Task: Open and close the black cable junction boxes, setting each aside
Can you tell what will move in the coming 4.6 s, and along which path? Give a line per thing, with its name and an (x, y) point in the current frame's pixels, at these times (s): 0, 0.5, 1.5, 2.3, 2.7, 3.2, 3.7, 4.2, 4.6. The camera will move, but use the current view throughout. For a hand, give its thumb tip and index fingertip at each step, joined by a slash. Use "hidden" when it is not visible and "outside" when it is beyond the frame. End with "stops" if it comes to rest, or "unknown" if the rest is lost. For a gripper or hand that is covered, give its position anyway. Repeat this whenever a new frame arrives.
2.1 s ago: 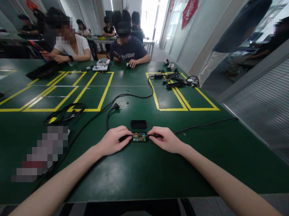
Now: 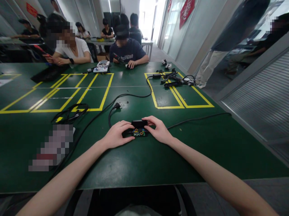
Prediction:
black junction box lid: (140, 124) (139, 125) (139, 128) (139, 131) (139, 132) stops
left hand: (134, 137)/(135, 130) (133, 137)/(134, 132) (133, 137)/(131, 134) (135, 137)/(137, 131) (136, 137)/(136, 130) (138, 139)/(134, 134) (138, 137)/(134, 133) (138, 138)/(138, 132) (139, 139)/(136, 133)
right hand: (145, 127)/(141, 121) (145, 128)/(141, 123) (145, 128)/(144, 129) (142, 136)/(140, 131) (141, 136)/(137, 129) (141, 139)/(137, 132) stops

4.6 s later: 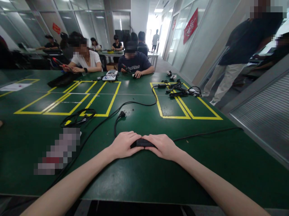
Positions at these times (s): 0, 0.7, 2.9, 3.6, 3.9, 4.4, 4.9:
circuit board with black power cords: hidden hidden hidden hidden (197, 118) (146, 149) (146, 142)
black junction box lid: (143, 142) (145, 144) hidden hidden hidden (144, 143) (144, 134)
black junction box base: (143, 146) (145, 148) hidden hidden (188, 118) (145, 150) (145, 150)
left hand: (144, 148)/(141, 141) (144, 149)/(142, 143) (141, 148)/(144, 145) (140, 148)/(144, 145) (140, 147)/(144, 145) (144, 156)/(145, 146) (142, 154)/(146, 136)
right hand: (144, 148)/(141, 140) (147, 153)/(146, 145) unknown

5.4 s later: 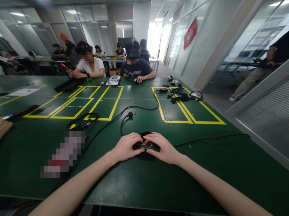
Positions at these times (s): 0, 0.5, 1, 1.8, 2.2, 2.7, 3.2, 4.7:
left hand: (144, 150)/(145, 143) (140, 143)/(141, 146) (139, 141)/(140, 143) (138, 143)/(139, 143) (137, 140)/(139, 141) (137, 147)/(137, 149) (137, 147)/(138, 148) (138, 143)/(140, 144)
right hand: (147, 152)/(142, 139) (149, 150)/(143, 142) (150, 147)/(144, 138) (152, 142)/(148, 138) (156, 141)/(157, 142) (154, 146)/(157, 151) (154, 146)/(152, 147) (154, 141)/(152, 139)

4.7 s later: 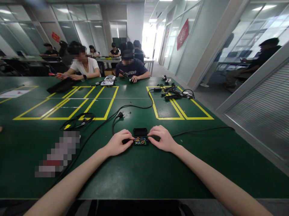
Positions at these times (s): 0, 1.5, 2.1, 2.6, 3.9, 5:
black junction box lid: (140, 131) (141, 140) (140, 143) (141, 144) (141, 143) (140, 141)
left hand: (133, 140)/(135, 141) (135, 147)/(138, 141) (136, 147)/(136, 143) (140, 149)/(138, 146) (138, 146)/(139, 139) (139, 144)/(140, 137)
right hand: (147, 138)/(146, 136) (147, 147)/(144, 142) (143, 151)/(138, 141) (143, 150)/(139, 143) (141, 149)/(139, 139) (142, 145)/(140, 138)

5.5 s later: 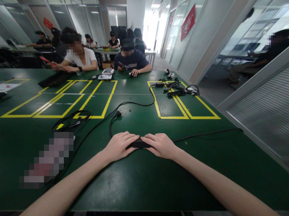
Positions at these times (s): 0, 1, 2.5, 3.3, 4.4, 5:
circuit board with black power cords: hidden hidden (192, 114) (193, 113) (159, 125) (141, 146)
black junction box lid: (140, 143) (198, 101) (200, 115) (200, 115) hidden (140, 136)
black junction box base: (140, 146) (202, 100) hidden hidden (154, 129) (137, 165)
left hand: (138, 147)/(141, 138) (137, 149)/(142, 143) (136, 150)/(139, 147) (135, 150)/(139, 148) (136, 149)/(141, 141) (139, 160)/(142, 137)
right hand: (144, 148)/(140, 140) (200, 103)/(200, 103) (193, 112)/(202, 106) (191, 114)/(194, 111) (157, 130)/(156, 123) (140, 153)/(137, 141)

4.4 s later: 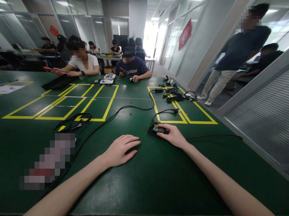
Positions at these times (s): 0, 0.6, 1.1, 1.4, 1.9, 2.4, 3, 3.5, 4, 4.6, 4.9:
circuit board with black power cords: (159, 129) (141, 149) (140, 150) (140, 151) (140, 147) (140, 144) (139, 145) (141, 156) (141, 150) (140, 150) (140, 148)
black junction box base: (154, 133) (137, 168) (137, 168) (139, 163) (141, 157) (142, 158) (142, 158) (142, 158) (141, 154) (141, 155) (141, 152)
left hand: (136, 151)/(142, 144) (139, 163)/(142, 140) (139, 152)/(137, 145) (136, 150)/(133, 152) (133, 145)/(134, 147) (134, 142)/(136, 143) (132, 145)/(135, 145) (137, 164)/(134, 155) (136, 156)/(134, 151) (132, 147)/(134, 150) (132, 145)/(133, 148)
right hand: (157, 134)/(156, 127) (141, 156)/(138, 144) (140, 158)/(136, 148) (144, 156)/(136, 145) (147, 152)/(137, 143) (149, 147)/(145, 143) (150, 146)/(148, 146) (151, 155)/(153, 157) (149, 148)/(151, 151) (147, 147)/(150, 151) (147, 144)/(149, 148)

